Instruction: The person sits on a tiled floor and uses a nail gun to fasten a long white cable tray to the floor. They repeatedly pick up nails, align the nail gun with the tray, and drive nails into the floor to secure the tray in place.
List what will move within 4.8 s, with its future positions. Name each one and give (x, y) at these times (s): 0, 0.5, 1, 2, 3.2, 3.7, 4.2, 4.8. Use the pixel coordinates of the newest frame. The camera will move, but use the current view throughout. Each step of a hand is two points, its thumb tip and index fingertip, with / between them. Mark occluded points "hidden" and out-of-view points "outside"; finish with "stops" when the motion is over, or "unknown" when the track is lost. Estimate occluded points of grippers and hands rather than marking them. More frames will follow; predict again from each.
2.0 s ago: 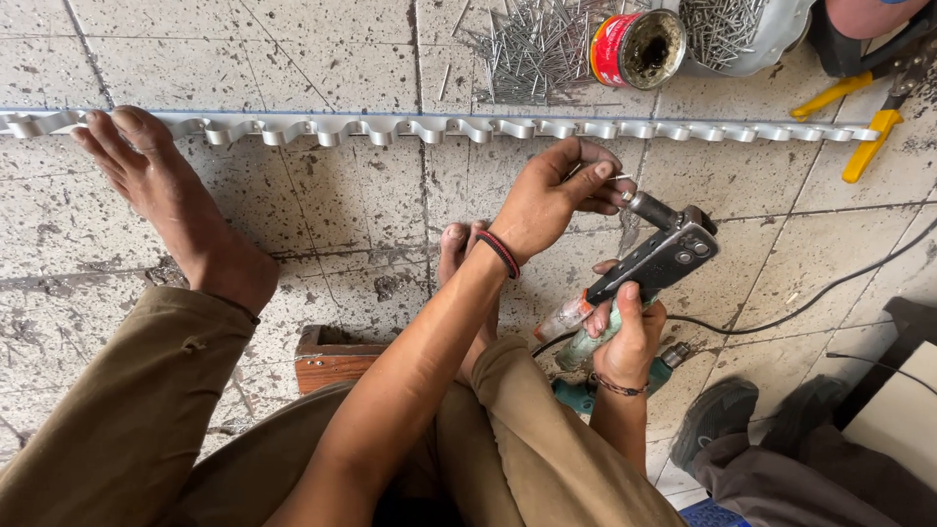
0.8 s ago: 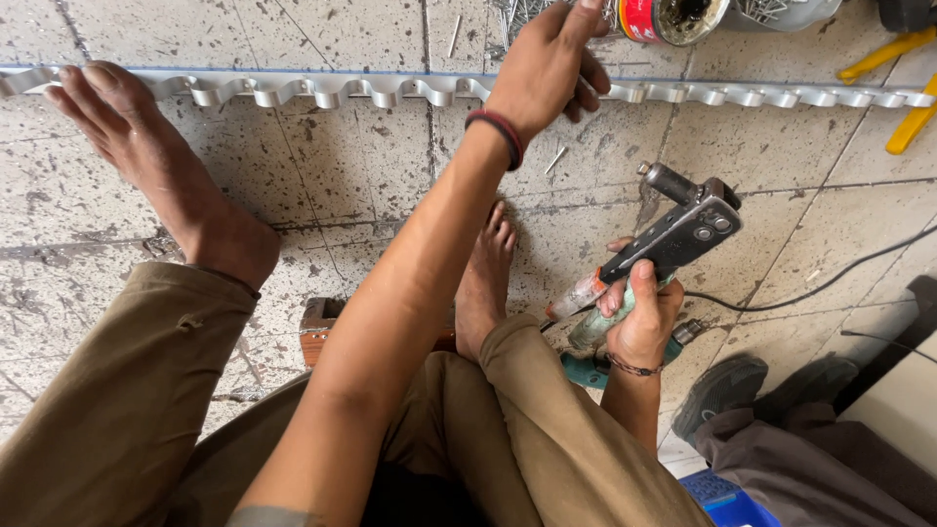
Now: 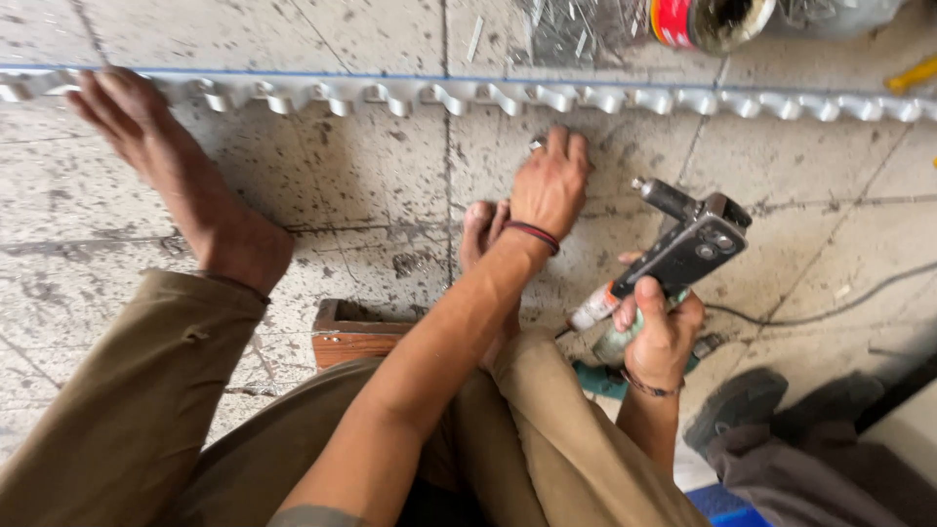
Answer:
hand rivet gun with taped handles: (666, 266) (678, 266) (684, 261) (665, 271) (693, 304) (604, 287) (603, 275) (591, 194)
small handful of silver rivets: (537, 143) (584, 148) (661, 155) hidden (685, 145) (554, 95) (467, 62) (483, 55)
left hand: (588, 171)/(573, 156) (648, 133)/(655, 128) (658, 119)/(660, 124) (691, 109)/(683, 92) (704, 156)/(706, 136) (592, 101)/(575, 77) (509, 99)/(522, 93) (537, 118)/(543, 92)
right hand: (645, 279)/(627, 262) (657, 269)/(636, 255) (677, 267)/(635, 267) (634, 305)/(614, 325) (634, 336)/(659, 302) (575, 297)/(582, 283) (571, 290)/(579, 271) (563, 202)/(580, 187)

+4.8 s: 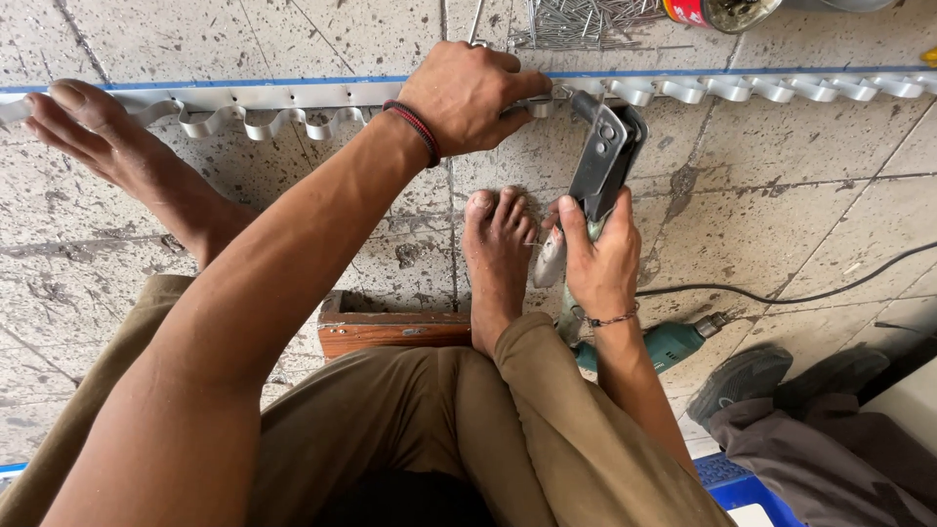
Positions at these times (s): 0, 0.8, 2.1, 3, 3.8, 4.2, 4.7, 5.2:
hand rivet gun with taped handles: (593, 190) (582, 167) (640, 203) (631, 240) (631, 229) (631, 228) (641, 231) (629, 220)
long wavy white metal strip with blue edge: (454, 97) (488, 95) (568, 128) (482, 113) stops
small handful of silver rivets: (479, 44) hidden (504, 86) hidden hidden hidden hidden hidden
left hand: (537, 110)/(543, 81) (534, 139)/(500, 64) (537, 146)/(527, 130) (698, 142)/(659, 182) (702, 128)/(660, 183) (713, 125)/(654, 174) (723, 127)/(671, 161) (716, 120)/(672, 168)
right hand: (564, 200)/(582, 182) (553, 182)/(618, 157) (617, 216)/(643, 205) (579, 284)/(597, 260) (588, 257)/(599, 269) (587, 254)/(583, 255) (593, 262)/(592, 264) (593, 239)/(595, 256)

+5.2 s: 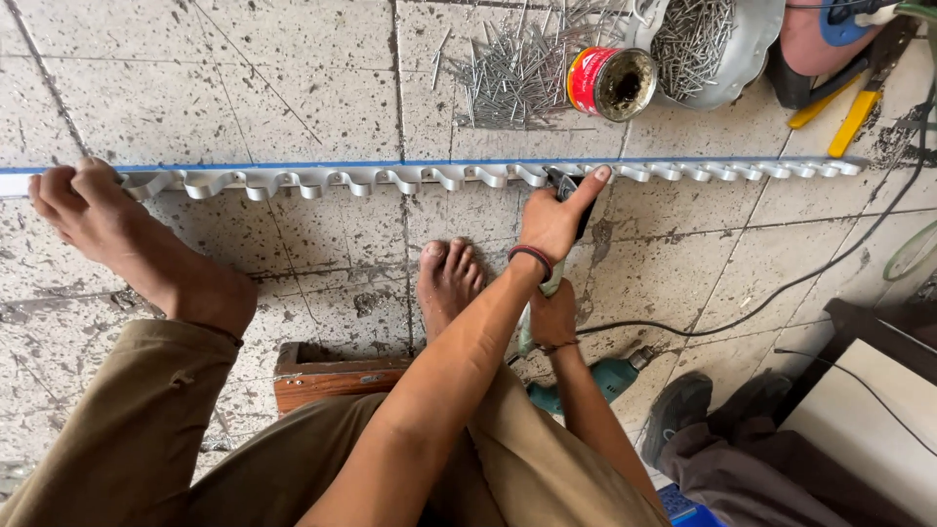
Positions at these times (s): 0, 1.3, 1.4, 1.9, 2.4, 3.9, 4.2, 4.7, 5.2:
hand rivet gun with taped handles: (556, 261) (607, 262) (614, 268) (669, 376) (625, 335) (610, 304) (581, 288) (644, 298) (532, 250)
small handful of silver rivets: hidden hidden hidden (555, 206) (579, 197) hidden hidden hidden hidden
left hand: (609, 180)/(584, 217) (598, 155)/(596, 193) (580, 145)/(581, 185) (566, 207)/(569, 179) (578, 201)/(584, 168) (607, 225)/(604, 207) (549, 193)/(560, 183) (625, 212)/(634, 204) (492, 194)/(501, 189)
right hand: (530, 279)/(533, 293) (580, 328)/(568, 315) (587, 339)/(586, 345) (709, 416)/(677, 300) (610, 349)/(586, 314) (625, 305)/(577, 303) (552, 299)/(565, 282) (585, 323)/(596, 289) (507, 252)/(517, 255)

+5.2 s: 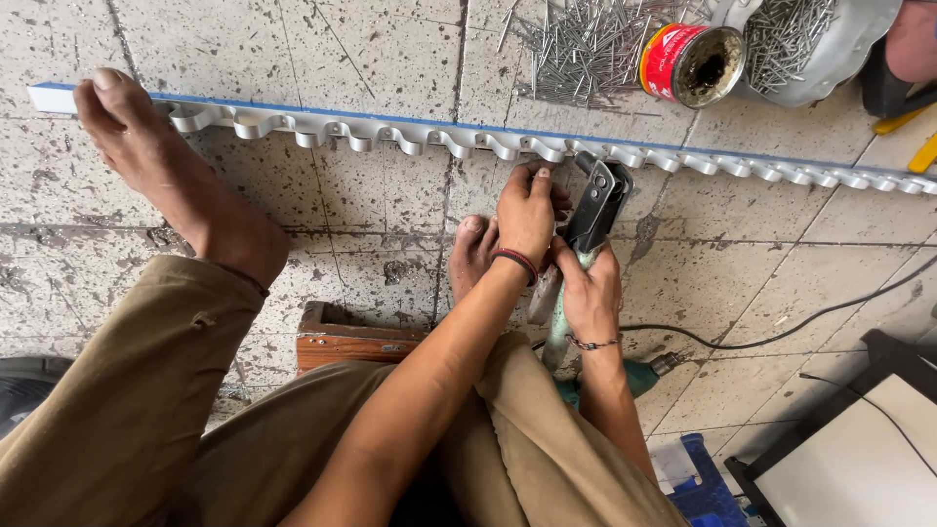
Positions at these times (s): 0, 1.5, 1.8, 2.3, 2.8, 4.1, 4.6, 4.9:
hand rivet gun with taped handles: (583, 237) (607, 263) (572, 266) (589, 269) (600, 258) (586, 248) (596, 242) (641, 289)
left hand: (544, 174)/(554, 171) (606, 175)/(577, 213) (615, 170)/(579, 220) (647, 163)/(596, 219) (634, 159)/(608, 171) (639, 148)/(621, 177) (666, 109)/(611, 151) (602, 140)/(623, 164)
right hand: (557, 236)/(565, 240) (598, 321)/(599, 292) (551, 287)/(554, 283) (559, 305)/(556, 294) (571, 317)/(571, 312) (559, 274)/(555, 282) (570, 302)/(578, 323) (650, 376)/(629, 366)

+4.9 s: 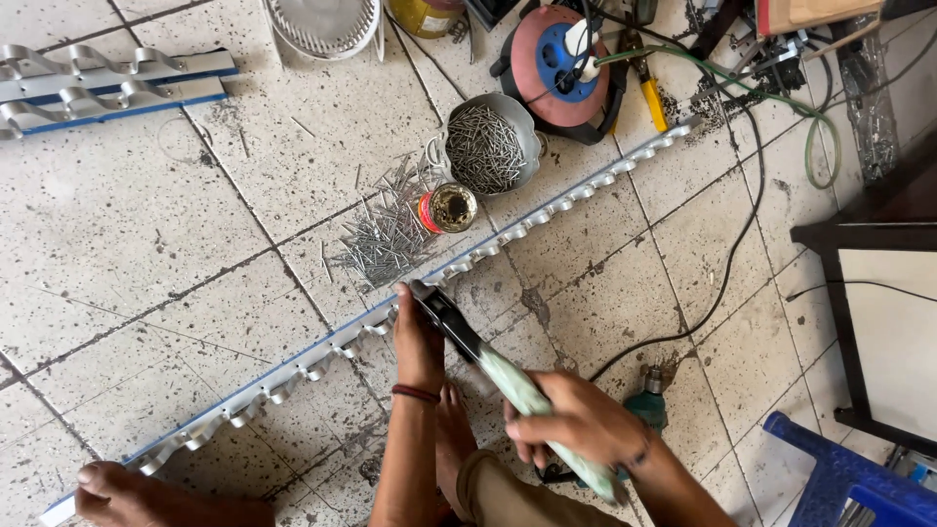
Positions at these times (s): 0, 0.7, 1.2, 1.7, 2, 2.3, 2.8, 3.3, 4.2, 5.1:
hand rivet gun with taped handles: (490, 366) (555, 385) (535, 388) (502, 369) (497, 370) (516, 353) hidden hidden (462, 354) (450, 354)
left hand: (407, 296)/(440, 293) (430, 319)/(435, 303) (401, 305)/(409, 292) (416, 311)/(424, 308) (426, 311)/(425, 304) (437, 306)/(437, 297) (388, 423)/(399, 436) (367, 425)/(379, 427) (411, 326)/(412, 320) (442, 308)/(445, 321)
right hand: (510, 427)/(509, 426) (571, 399)/(557, 365) (532, 413)/(521, 362) (494, 369)/(478, 375) (491, 366)/(474, 376) (495, 363)/(498, 377) (476, 309)/(466, 293) (438, 305)/(440, 295) (448, 371)/(456, 376) (439, 370)/(440, 358)

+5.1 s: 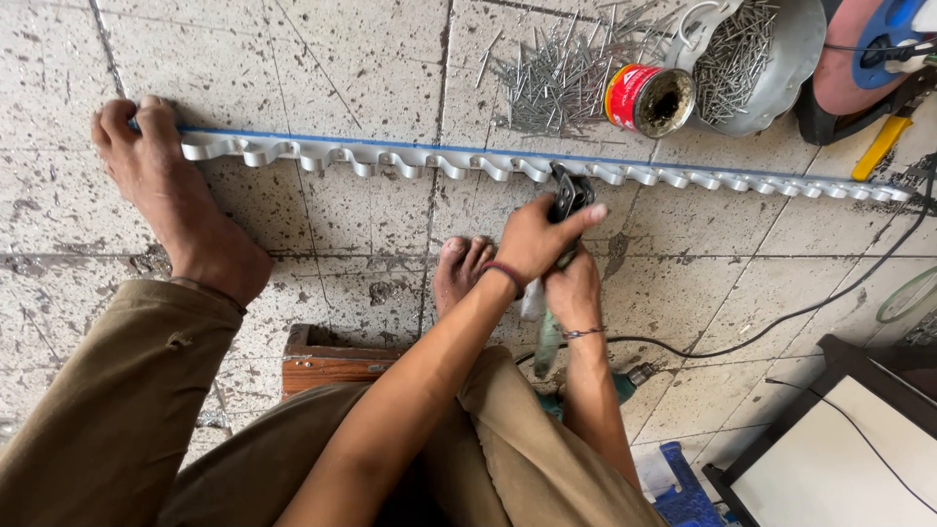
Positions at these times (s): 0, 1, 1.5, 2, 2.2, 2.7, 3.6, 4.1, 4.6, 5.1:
hand rivet gun with taped handles: (559, 256) (570, 257) (560, 264) (553, 266) (564, 263) (576, 260) (640, 320) (617, 346) (623, 309) (597, 322)
small handful of silver rivets: hidden hidden hidden hidden hidden hidden hidden (629, 210) (624, 247) hidden
left hand: (609, 213)/(572, 221) (620, 159)/(598, 205) (614, 189)/(586, 217) (579, 176)/(557, 222) (577, 176)/(557, 225) (577, 181)/(554, 225) (599, 192)/(597, 171) (628, 221)/(627, 215) (620, 246)/(624, 245) (576, 239)/(593, 239)
right hand: (536, 263)/(537, 251) (545, 270)/(550, 264) (522, 290)/(530, 292) (536, 300)/(544, 287) (551, 288)/(567, 282) (551, 283)/(549, 267) (592, 371)/(589, 360) (666, 358)/(630, 304) (640, 297)/(596, 295) (575, 337)/(584, 327)

